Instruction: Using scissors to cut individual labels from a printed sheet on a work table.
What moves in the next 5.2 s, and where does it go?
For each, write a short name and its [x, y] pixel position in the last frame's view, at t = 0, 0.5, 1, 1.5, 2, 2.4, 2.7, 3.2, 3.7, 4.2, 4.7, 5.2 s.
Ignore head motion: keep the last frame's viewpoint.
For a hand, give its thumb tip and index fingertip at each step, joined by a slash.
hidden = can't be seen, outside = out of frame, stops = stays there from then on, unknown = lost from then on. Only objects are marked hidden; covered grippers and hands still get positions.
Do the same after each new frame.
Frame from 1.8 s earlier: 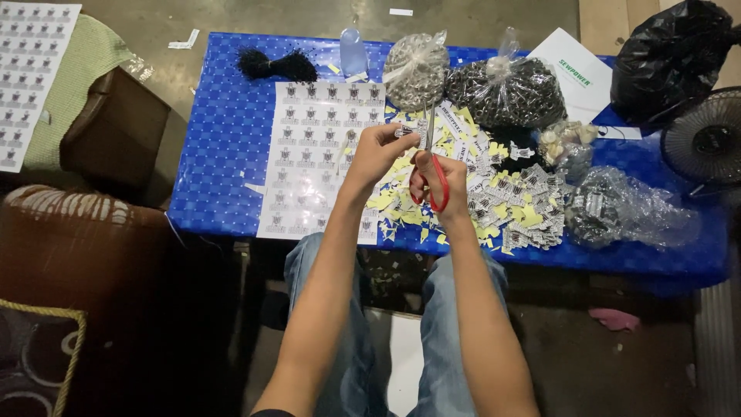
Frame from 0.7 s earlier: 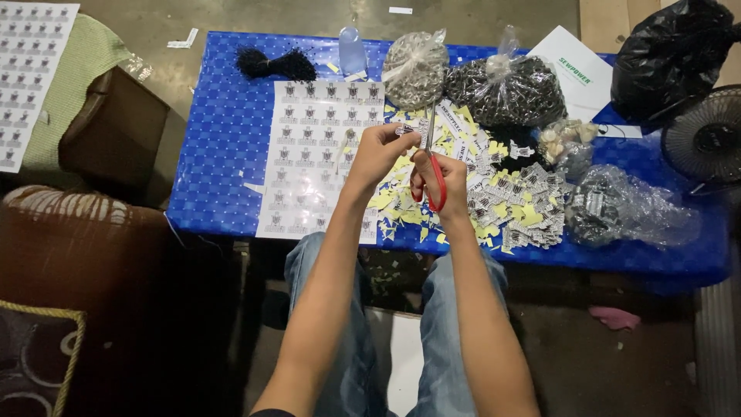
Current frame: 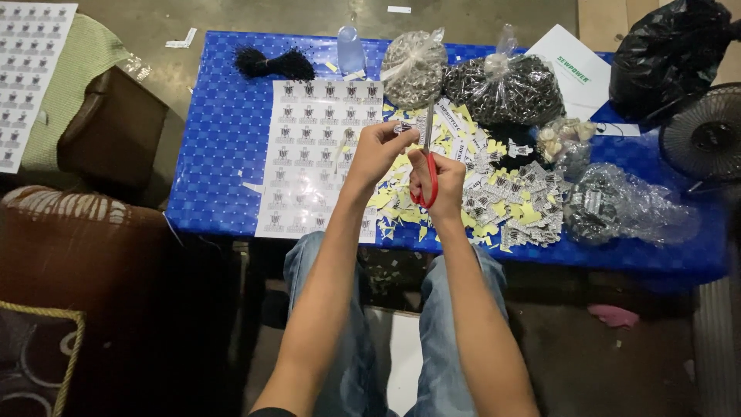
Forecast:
red-handled scissors: [427, 152] [468, 144] [579, 159] [556, 178] [456, 155] [508, 145] [529, 152] [550, 154] [475, 158] [453, 158] [512, 149] [544, 152]
small printed label: [409, 126] [437, 139] hidden hidden hidden hidden hidden hidden hidden hidden hidden hidden
printed label sheet: [321, 160] [321, 160] [321, 160] [321, 160] [321, 160] [321, 160] [321, 160] [324, 147] [326, 135] [363, 161] [417, 163] [419, 103]
left hand: [416, 135]/[412, 144] [434, 144]/[430, 147] [405, 135]/[407, 134] [408, 137]/[411, 137] [385, 117]/[396, 132] [370, 197]/[367, 189] [366, 221]/[360, 193] [345, 207]/[348, 202] [359, 167]/[368, 165] [450, 203]/[435, 199] [308, 113]/[338, 124] [301, 116]/[308, 109]
right hand: [409, 145]/[414, 184] [440, 150]/[445, 137] [547, 162]/[561, 152] [532, 170]/[541, 167] [426, 157]/[443, 147] [482, 148]/[505, 141] [507, 155]/[528, 146] [528, 155]/[544, 147] [470, 139]/[470, 146] [432, 178]/[443, 159] [501, 166]/[492, 149] [525, 150]/[515, 130]

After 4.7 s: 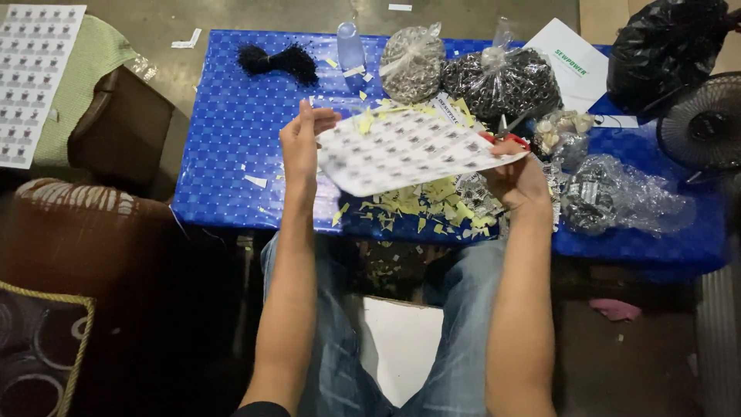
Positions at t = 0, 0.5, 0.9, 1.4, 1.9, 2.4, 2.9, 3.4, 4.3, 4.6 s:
red-handled scissors: [505, 137] [534, 137] [525, 130] [502, 111] [447, 165] [417, 160] [473, 131] [481, 155] [424, 161] [423, 159]
printed label sheet: [411, 151] [409, 90] [430, 71] [409, 65] [343, 47] [345, 48] [365, 37] [464, 69] [442, 60] [438, 59]
left hand: [304, 100]/[334, 112] [297, 103]/[305, 99] [359, 109]/[410, 98] [437, 123]/[414, 122] [392, 106]/[397, 128] [410, 98]/[408, 138] [405, 92]/[390, 105] [418, 121]/[400, 97] [400, 109]/[391, 88] [396, 112]/[390, 92]
right hand: [494, 153]/[486, 137] [516, 136]/[507, 116] [494, 126]/[513, 99] [461, 127]/[489, 102] [421, 164]/[419, 155] [391, 172]/[394, 171] [462, 125]/[447, 124] [462, 124]/[480, 130] [409, 161]/[406, 179] [408, 157]/[409, 182]

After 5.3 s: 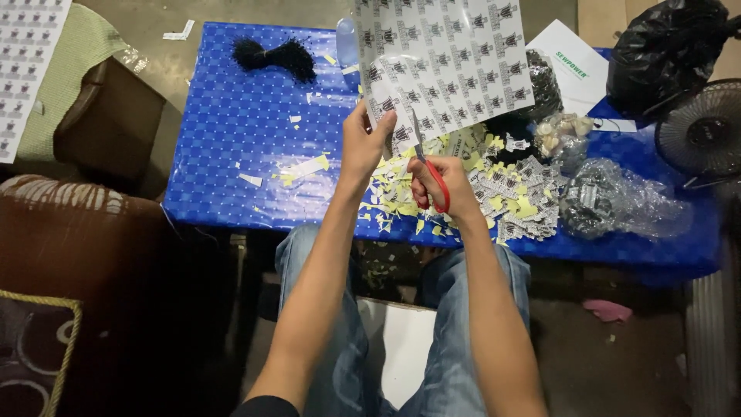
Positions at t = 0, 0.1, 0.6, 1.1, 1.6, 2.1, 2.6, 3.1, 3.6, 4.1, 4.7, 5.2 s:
red-handled scissors: [423, 160] [423, 160] [423, 161] [423, 160] [409, 170] [412, 165] [410, 165] [415, 161] [408, 175] [475, 132] [537, 158] [523, 131]
printed label sheet: [442, 58] [441, 58] [441, 60] [450, 70] [423, 88] [436, 82] [435, 80] [439, 80] [410, 88] [376, 51] [477, 123] [429, 74]
left hand: [395, 113]/[390, 96] [395, 111]/[389, 95] [394, 112]/[391, 101] [400, 112]/[398, 108] [357, 98]/[368, 107] [361, 104]/[379, 104] [363, 103]/[377, 91] [365, 107]/[383, 118] [348, 99]/[352, 103] [411, 116]/[400, 121] [383, 109]/[442, 123] [400, 106]/[407, 107]
right hand: [406, 157]/[416, 191] [408, 156]/[417, 190] [407, 160]/[421, 190] [406, 160]/[424, 190] [387, 181]/[404, 194] [393, 160]/[405, 193] [393, 162]/[407, 192] [404, 154]/[401, 181] [385, 182]/[404, 203] [455, 128]/[457, 120] [516, 133]/[522, 134] [536, 117]/[506, 108]

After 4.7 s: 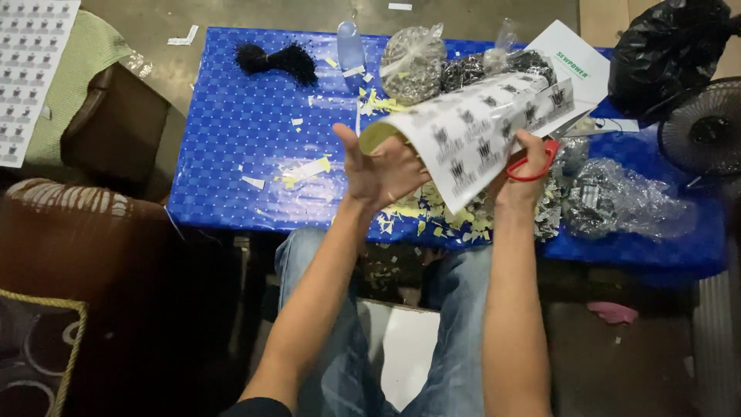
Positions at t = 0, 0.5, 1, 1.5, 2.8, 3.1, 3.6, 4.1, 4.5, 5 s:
red-handled scissors: [535, 160] [520, 132] [432, 152] [434, 151] [435, 150] [440, 152] [444, 150] [448, 148] [452, 146] [455, 144]
printed label sheet: [475, 125] [425, 77] [359, 93] [374, 92] [377, 100] [380, 104] [387, 104] [390, 107] [391, 108] [395, 112]
left hand: [379, 112]/[439, 125] [396, 109]/[404, 110] [407, 116]/[408, 139] [406, 123]/[406, 144] [414, 122]/[410, 145] [422, 126]/[409, 150] [426, 126]/[417, 143] [425, 133]/[416, 149] [435, 133]/[417, 142] [430, 147]/[417, 159]
right hand: [514, 135]/[520, 135] [532, 118]/[503, 110] [418, 157]/[409, 171] [425, 154]/[410, 164] [415, 148]/[424, 182] [419, 143]/[428, 180] [418, 144]/[429, 175] [425, 139]/[431, 174] [430, 136]/[440, 176] [436, 134]/[450, 178]

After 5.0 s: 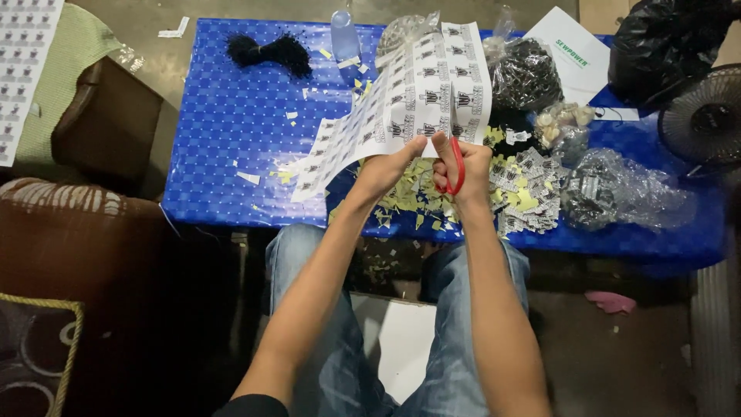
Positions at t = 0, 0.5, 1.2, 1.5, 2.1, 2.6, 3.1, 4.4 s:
printed label sheet: [391, 104] [389, 112] [391, 116] [392, 119] [386, 123] [389, 127] [389, 128] [392, 138]
left hand: [427, 141]/[415, 153] [431, 140]/[422, 151] [434, 149]/[426, 166] [431, 153]/[423, 172] [435, 148]/[426, 171] [436, 163]/[422, 184] [429, 168]/[417, 185] [434, 176]/[406, 185]
right hand: [433, 127]/[448, 171] [435, 126]/[445, 171] [438, 122]/[442, 168] [438, 122]/[440, 168] [437, 124]/[439, 168] [438, 120]/[440, 168] [440, 119]/[448, 166] [445, 115]/[454, 162]

